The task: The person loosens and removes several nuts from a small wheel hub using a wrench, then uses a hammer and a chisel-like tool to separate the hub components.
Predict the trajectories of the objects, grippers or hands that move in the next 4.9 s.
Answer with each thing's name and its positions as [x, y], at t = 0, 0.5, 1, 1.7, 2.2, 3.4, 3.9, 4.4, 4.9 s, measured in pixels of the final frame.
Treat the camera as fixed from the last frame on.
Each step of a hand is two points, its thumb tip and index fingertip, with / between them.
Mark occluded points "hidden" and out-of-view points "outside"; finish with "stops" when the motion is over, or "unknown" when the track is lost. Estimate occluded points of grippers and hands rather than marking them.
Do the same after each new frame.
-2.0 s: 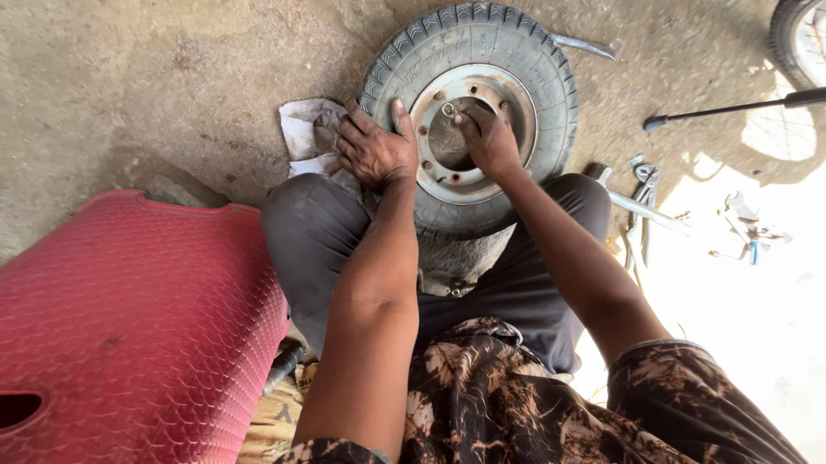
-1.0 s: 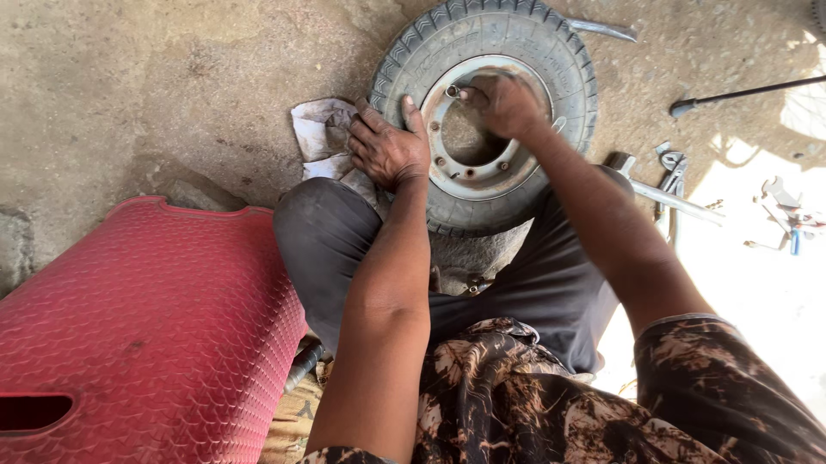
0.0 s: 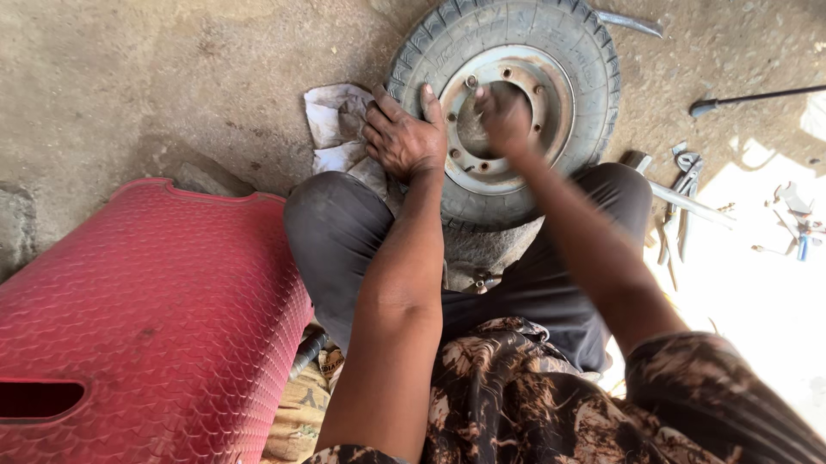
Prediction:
silver ring wrench with red band: [506, 121] [524, 142] [517, 107] [502, 153] [514, 124] [475, 135] [518, 99] [522, 102] [470, 134]
right hand: [472, 89]/[472, 102] [525, 102]/[522, 106] [480, 88]/[486, 90] [479, 112]/[474, 121] [486, 101]/[487, 104] [473, 91]/[463, 105] [476, 81]/[480, 86] [487, 89]/[485, 90] [473, 90]/[462, 107]

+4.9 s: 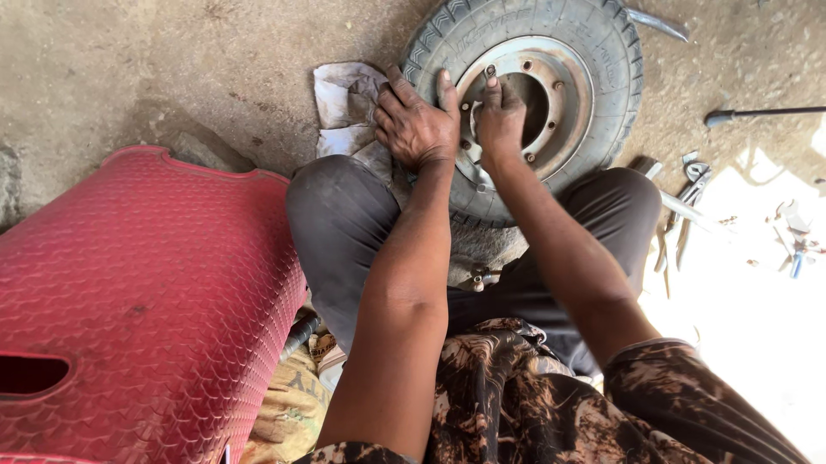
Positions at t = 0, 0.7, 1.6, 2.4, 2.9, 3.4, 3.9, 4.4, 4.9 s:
silver ring wrench with red band: [485, 128] [487, 128] [483, 129] [497, 128] [540, 99] [529, 111] [496, 128] [545, 98] [547, 92]
right hand: [494, 82]/[480, 98] [492, 80]/[481, 99] [494, 83]/[479, 96] [498, 70]/[489, 90] [499, 77]/[506, 87] [509, 96]/[516, 119] [491, 96]/[486, 116] [517, 86]/[522, 100] [517, 83]/[525, 81]

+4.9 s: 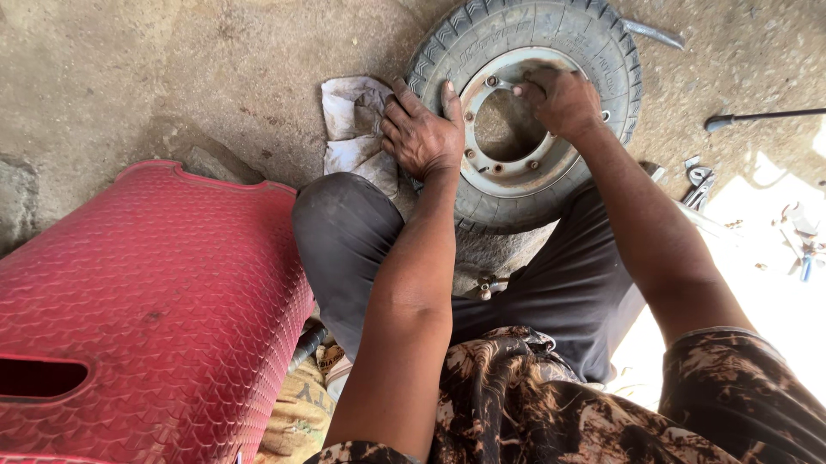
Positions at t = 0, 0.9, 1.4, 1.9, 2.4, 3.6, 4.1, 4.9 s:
silver ring wrench with red band: [547, 99] [545, 101] [532, 116] [538, 114] [533, 115] [535, 114] [524, 118] [511, 124]
small wheel with grey tire: [521, 116] [521, 116] [521, 116] [521, 116] [521, 116] [521, 116] [521, 116] [493, 130]
left hand: [448, 86]/[394, 79] [449, 85]/[393, 79] [448, 84]/[393, 80] [448, 85]/[392, 79] [449, 84]/[395, 78] [447, 83]/[392, 79] [447, 79]/[392, 74] [450, 117]/[394, 76]
right hand: [517, 92]/[525, 89] [507, 93]/[525, 90] [500, 99]/[515, 96] [514, 99]/[522, 95] [507, 101]/[525, 108] [518, 112]/[529, 116] [511, 105]/[521, 122] [485, 117]/[490, 106]

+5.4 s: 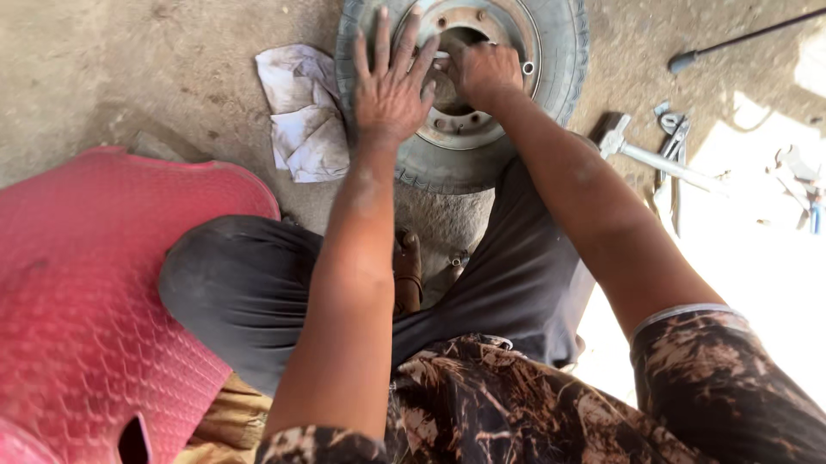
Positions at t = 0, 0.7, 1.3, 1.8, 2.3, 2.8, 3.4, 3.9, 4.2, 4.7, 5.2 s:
silver ring wrench with red band: [475, 61] [478, 57] [478, 57] [477, 60] [476, 62] [470, 63] [464, 61] [485, 48] [492, 70] [459, 60] [496, 70]
metal hammer: [652, 159] [638, 166] [641, 11] outside [601, 22] [620, 143] [609, 125] stops
left hand: [437, 83]/[436, 28] [428, 82]/[424, 42] [429, 84]/[426, 42] [429, 83]/[425, 44] [427, 80]/[424, 43] [421, 60]/[396, 3] [408, 60]/[381, 8] [408, 53]/[382, 4] [412, 57]/[382, 7] [400, 52]/[381, 4] [402, 59]/[381, 8]
right hand: [438, 66]/[448, 50] [620, 174]/[640, 151] [635, 33]/outside outside [603, 51]/[613, 17] [609, 127]/[614, 128] [447, 67]/[451, 61] [487, 40]/[477, 68] [493, 49]/[483, 66] [469, 43]/[456, 43] [497, 43]/[486, 66]

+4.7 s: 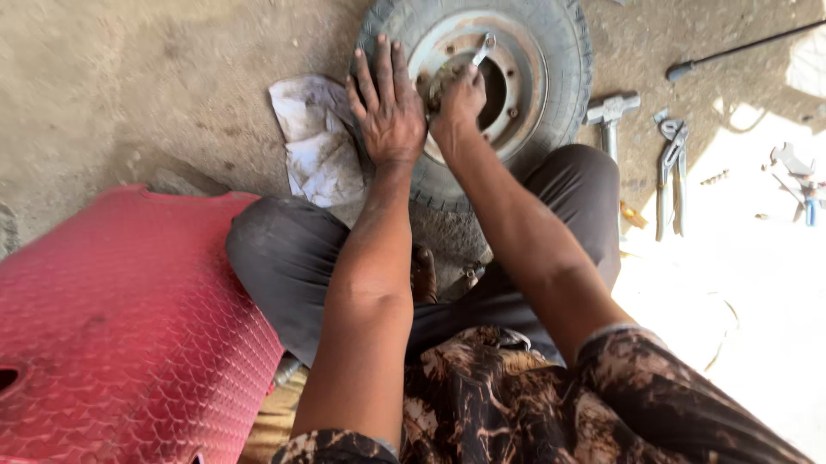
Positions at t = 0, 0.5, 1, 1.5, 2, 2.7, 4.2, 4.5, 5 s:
silver ring wrench with red band: [466, 85] [503, 96] [477, 94] [501, 95] [464, 85] [502, 96] [480, 99] [507, 94] [470, 89]
right hand: [473, 66]/[460, 66] [501, 66]/[491, 88] [484, 73]/[472, 89] [501, 68]/[493, 91] [470, 63]/[456, 70] [500, 74]/[492, 89] [488, 77]/[475, 97] [504, 64]/[499, 82] [476, 64]/[462, 80]

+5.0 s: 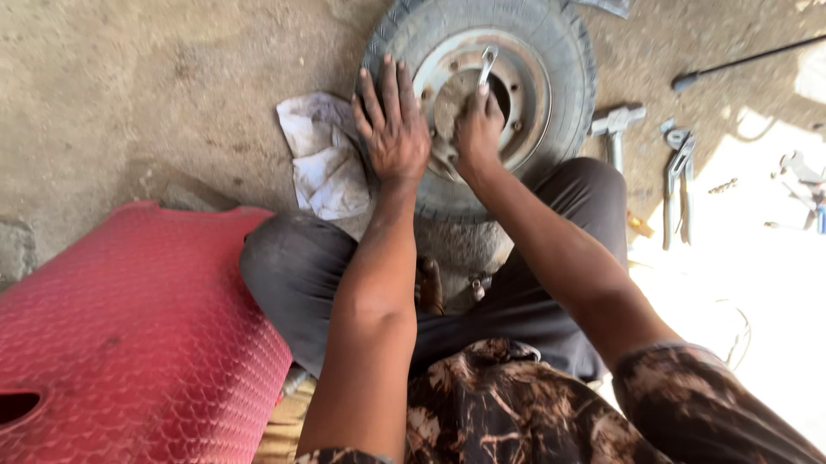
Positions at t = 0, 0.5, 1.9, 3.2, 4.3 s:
silver ring wrench with red band: [475, 106] [497, 109] [504, 114] [485, 115] [501, 112]
right hand: [482, 80]/[468, 95] [501, 83]/[493, 105] [506, 84]/[498, 99] [492, 81]/[479, 101] [503, 80]/[495, 107]

